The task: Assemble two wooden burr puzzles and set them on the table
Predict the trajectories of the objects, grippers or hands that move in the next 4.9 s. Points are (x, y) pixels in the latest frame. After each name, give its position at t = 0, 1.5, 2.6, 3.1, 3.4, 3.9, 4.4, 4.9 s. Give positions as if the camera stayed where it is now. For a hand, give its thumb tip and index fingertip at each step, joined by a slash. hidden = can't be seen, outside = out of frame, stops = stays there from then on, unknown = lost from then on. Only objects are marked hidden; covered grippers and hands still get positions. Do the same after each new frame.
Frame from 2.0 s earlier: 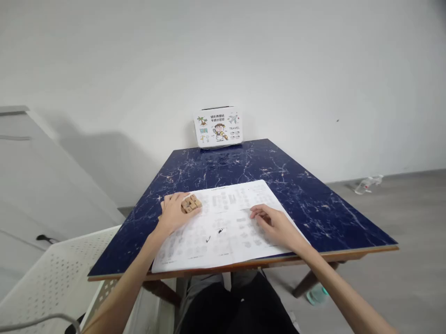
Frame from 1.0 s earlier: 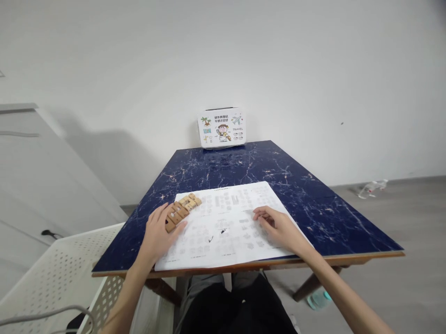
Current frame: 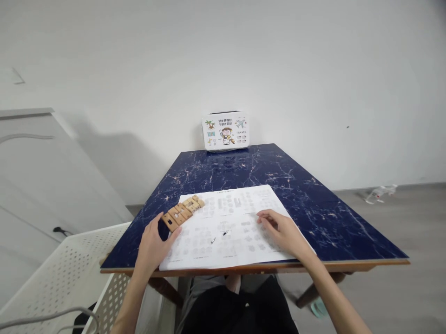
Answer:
brown wooden slat with closed slot: (170, 222) (170, 222) (177, 214) (171, 219) (225, 225) (237, 229) (235, 229) (233, 228)
brown wooden slat with side notch: (177, 215) (177, 215) (183, 210) (177, 215) (233, 222) (250, 226) (249, 226) (253, 227)
brown wooden slat with side notch: (184, 211) (184, 211) (186, 207) (181, 212) (236, 220) (255, 226) (254, 226) (258, 228)
left hand: (178, 227)/(162, 213) (177, 226)/(163, 212) (188, 214)/(177, 202) (183, 218)/(172, 205) (237, 230)/(227, 207) (254, 247)/(244, 208) (239, 242)/(231, 209) (238, 242)/(230, 209)
right hand: (264, 220)/(259, 218) (263, 219)/(257, 217) (265, 219)/(257, 218) (264, 219)/(257, 217) (263, 219)/(256, 217) (261, 220)/(255, 217) (259, 240)/(252, 227) (261, 241)/(261, 231)

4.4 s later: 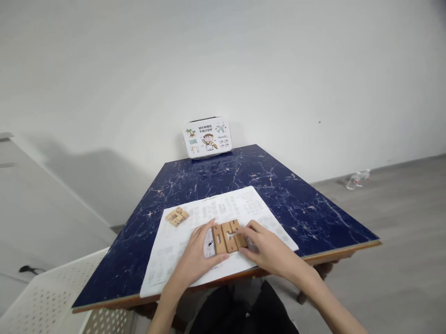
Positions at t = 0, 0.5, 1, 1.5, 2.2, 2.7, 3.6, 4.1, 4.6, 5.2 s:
brown wooden slat with closed slot: (219, 240) (217, 240) (215, 238) (215, 228) (227, 241) (231, 244) (247, 212) (249, 212) (251, 211) (258, 204)
brown wooden slat with side notch: (229, 238) (231, 239) (231, 239) (231, 239) hidden hidden (230, 239) (228, 231) (226, 207) (246, 210)
brown wooden slat with side notch: (238, 235) (243, 235) (240, 225) (233, 232) (225, 240) (224, 241) (244, 208) (247, 209) (248, 208) (252, 202)
left hand: (225, 253)/(215, 220) (223, 254)/(214, 220) (222, 249)/(211, 217) (222, 243)/(206, 209) (229, 267)/(222, 220) (235, 273)/(223, 223) (222, 235)/(233, 225) (222, 229)/(223, 232) (223, 213)/(231, 225) (248, 216)/(250, 201)
right hand: (245, 249)/(237, 236) (247, 249)/(247, 238) (248, 226)/(251, 233) (244, 230)/(249, 248) (240, 238)/(247, 253) (239, 241)/(241, 256) (254, 213)/(257, 224) (255, 212)/(256, 223) (256, 213)/(258, 222) (260, 209)/(264, 216)

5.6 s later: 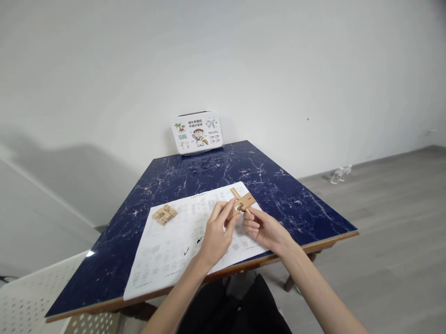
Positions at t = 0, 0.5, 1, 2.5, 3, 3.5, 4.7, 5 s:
brown wooden slat with closed slot: (246, 202) (246, 206) (244, 203) (233, 209) (240, 186) (233, 185) stops
brown wooden slat with side notch: (234, 210) (237, 212) (237, 208) (232, 211) (239, 186) (233, 185) stops
brown wooden slat with side notch: (240, 200) (239, 202) (238, 204) (232, 210) (239, 186) (233, 185) stops
pale notched wooden block: (160, 217) (160, 217) (160, 217) (160, 217) (160, 217) (160, 217) (160, 220) (170, 234)
pale notched wooden block: (165, 214) (165, 214) (165, 214) (165, 214) (165, 214) (165, 214) (166, 217) (178, 230)
pale notched wooden block: (171, 212) (171, 212) (171, 212) (171, 212) (171, 212) (171, 212) (171, 215) (183, 226)
left hand: (238, 216)/(239, 198) (238, 219)/(239, 198) (237, 217)/(240, 199) (220, 214)/(218, 215) (162, 230)/(160, 227) (155, 232)/(153, 231) (176, 217)/(165, 213) (189, 235)/(180, 220)
right hand: (247, 207)/(250, 213) (246, 210)/(253, 217) (245, 211)/(250, 219) (241, 210)/(246, 223) (244, 185)/(246, 195) (238, 213)/(240, 220) (236, 225)/(239, 232) (236, 225)/(240, 233)

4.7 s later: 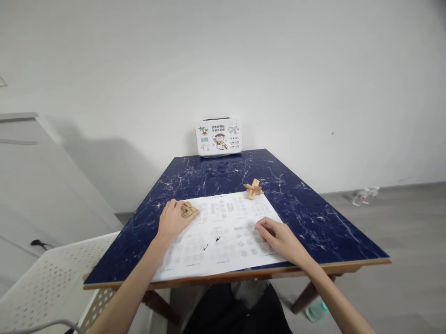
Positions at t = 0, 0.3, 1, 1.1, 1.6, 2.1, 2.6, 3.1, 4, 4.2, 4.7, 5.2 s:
pale notched wooden block: (185, 212) (196, 225) (229, 229) (231, 228) (229, 223) (226, 226) (222, 227) (209, 235) (205, 239) (204, 234) (209, 226) (200, 227)
pale notched wooden block: (189, 210) (202, 223) (234, 228) (236, 228) (234, 224) (234, 226) (231, 226) (230, 223) (212, 233) (199, 245) (210, 238) (209, 228)
pale notched wooden block: (193, 209) (207, 220) (239, 226) (240, 225) (239, 220) (239, 224) (237, 223) (230, 223) (213, 223) stops
left hand: (197, 212)/(187, 206) (211, 230)/(202, 215) (245, 242)/(237, 224) (245, 238)/(238, 224) (243, 239)/(237, 218) (233, 240)/(230, 221) (229, 240)/(226, 222) (215, 248)/(213, 224) (215, 249)/(209, 225) (216, 253)/(211, 228) (199, 235)/(209, 226) (201, 233)/(206, 221)
right hand: (258, 227)/(260, 235) (258, 227)/(261, 236) (246, 231)/(246, 231) (245, 231)/(244, 231) (245, 233)/(240, 230) (242, 237)/(240, 233) (242, 234)/(239, 230) (230, 230)/(232, 225) (216, 232)/(214, 234) (205, 244)/(203, 244) (210, 239)/(211, 237) (209, 236)/(207, 232)

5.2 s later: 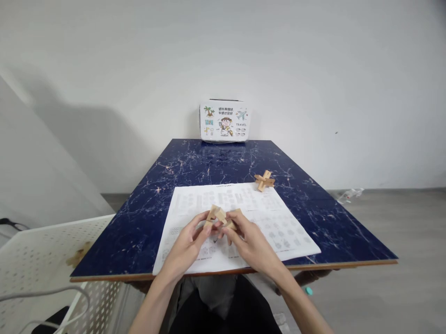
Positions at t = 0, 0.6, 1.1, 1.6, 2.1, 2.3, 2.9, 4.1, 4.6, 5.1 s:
pale notched wooden block: (217, 217) (216, 220) (214, 221) (222, 231) (221, 233) (218, 232) (213, 225) (212, 226) (222, 240) (221, 242)
pale notched wooden block: (222, 218) (214, 222) (213, 217) (221, 223) (218, 225) (215, 225) (212, 220) (210, 217) (220, 230) (222, 233)
pale notched wooden block: (238, 214) (238, 214) (238, 214) (238, 214) (238, 215) (238, 215) (239, 216) (230, 234) (233, 243) (229, 244)
left hand: (215, 224)/(216, 210) (219, 231)/(222, 218) (216, 230)/(224, 223) (229, 254)/(222, 210) (228, 248)/(221, 220) (226, 247)/(218, 218) (222, 236)/(212, 215) (222, 240)/(208, 210) (232, 260)/(223, 220) (231, 262)/(224, 224)
right hand: (224, 228)/(221, 222) (221, 226)/(219, 211) (221, 217)/(216, 220) (230, 218)/(229, 235) (228, 221)/(225, 220) (224, 220)/(222, 219) (238, 218)/(241, 215) (236, 231)/(234, 238) (241, 233)/(247, 249) (239, 242)/(250, 260)

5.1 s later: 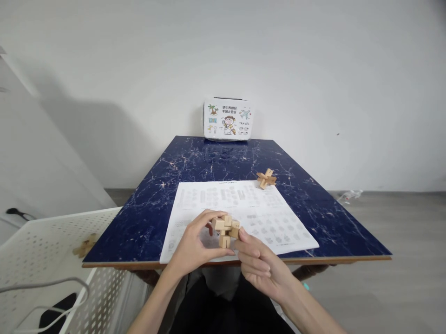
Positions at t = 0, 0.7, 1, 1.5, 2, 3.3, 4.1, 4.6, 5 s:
pale notched wooden block: (225, 233) (224, 232) (227, 235) (223, 233) (228, 234) (225, 250) (274, 196) stops
pale notched wooden block: (226, 225) (224, 223) (226, 227) (223, 224) (228, 227) (224, 244) (274, 196) stops
pale notched wooden block: (233, 233) (234, 231) (235, 233) (231, 231) (234, 235) (231, 248) (274, 196) stops
left hand: (234, 251)/(227, 217) (234, 250)/(225, 215) (234, 253)/(227, 217) (226, 221)/(227, 216) (236, 252)/(232, 218) (229, 285)/(235, 229) (185, 218)/(185, 212) (181, 216)/(181, 213) (179, 217)/(179, 214)
right hand: (242, 232)/(252, 249) (238, 230)/(240, 244) (238, 232)/(235, 245) (229, 229)/(225, 241) (239, 232)/(245, 255) (237, 252)/(238, 262) (280, 198)/(282, 201) (266, 218)/(265, 223) (266, 217)/(266, 224)

